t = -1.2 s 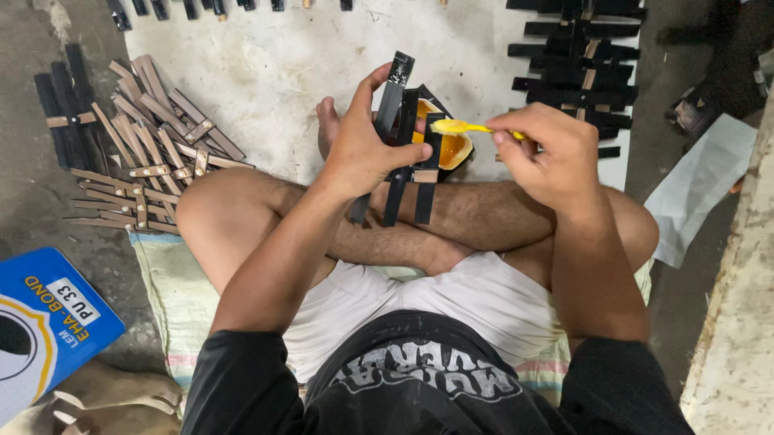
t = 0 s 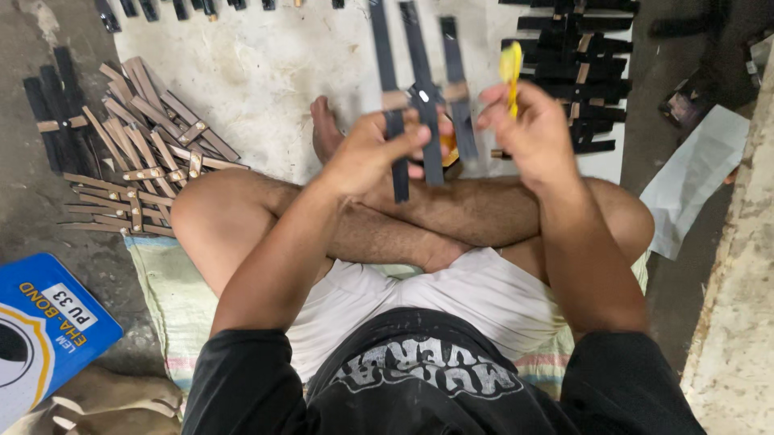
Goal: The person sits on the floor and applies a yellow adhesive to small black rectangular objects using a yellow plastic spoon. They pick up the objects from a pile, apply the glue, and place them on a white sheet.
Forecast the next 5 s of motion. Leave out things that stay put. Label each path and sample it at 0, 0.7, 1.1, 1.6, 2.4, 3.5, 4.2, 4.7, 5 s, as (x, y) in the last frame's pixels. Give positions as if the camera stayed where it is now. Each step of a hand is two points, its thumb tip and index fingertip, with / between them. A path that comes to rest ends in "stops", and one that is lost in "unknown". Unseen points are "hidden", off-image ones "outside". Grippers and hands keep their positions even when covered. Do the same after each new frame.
yellow plastic glue applicator: (513, 82) (491, 161) (442, 125) (437, 143) (437, 155) (438, 172) (562, 98) (570, 80) (557, 78)
black three-strip strap assembly with tan crosspiece: (423, 95) (325, 48) (370, 70) (370, 73) (379, 70) (363, 62) (474, 112) hidden hidden
left hand: (424, 130)/(438, 114) (366, 75)/(355, 75) (401, 100)/(388, 100) (403, 102)/(395, 107) (398, 106)/(403, 88) (372, 88)/(392, 79) (446, 90)/(448, 75) unknown
right hand: (490, 112)/(491, 101) (495, 156)/(493, 148) (469, 131)/(468, 122) (467, 144)/(461, 137) (465, 151)/(461, 142) (472, 172)/(469, 160) (515, 111)/(520, 93) (537, 80)/(542, 68) (524, 80)/(529, 70)

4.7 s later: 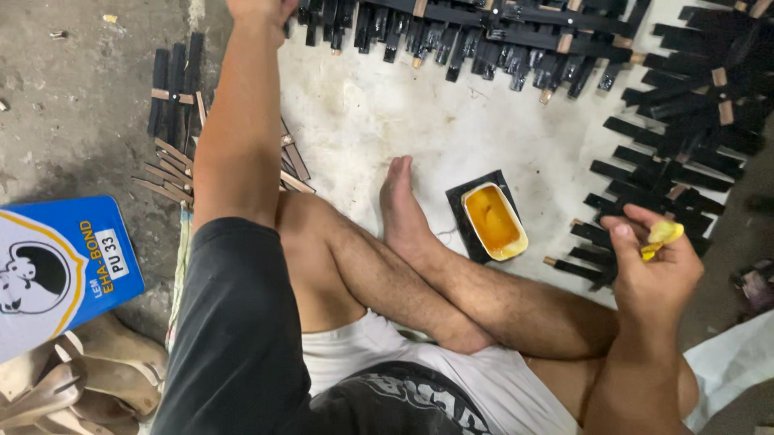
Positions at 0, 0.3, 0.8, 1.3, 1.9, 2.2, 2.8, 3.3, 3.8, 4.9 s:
yellow plastic glue applicator: (657, 240) (643, 233) (637, 228) (635, 224) (557, 247) (605, 260) (637, 228) (528, 237) (562, 234) (586, 280)
black three-strip strap assembly with tan crosspiece: hidden hidden hidden (209, 131) (271, 189) (468, 211) (464, 249) (445, 242) (460, 278) (476, 280)
right hand: (622, 226)/(631, 216) (608, 220)/(617, 211) (604, 220)/(613, 210) (604, 221)/(614, 208) (525, 241)/(528, 220) (539, 251)/(538, 235) (609, 236)/(650, 222) (538, 252)/(537, 246) (575, 254)/(581, 245) (547, 271)/(554, 259)

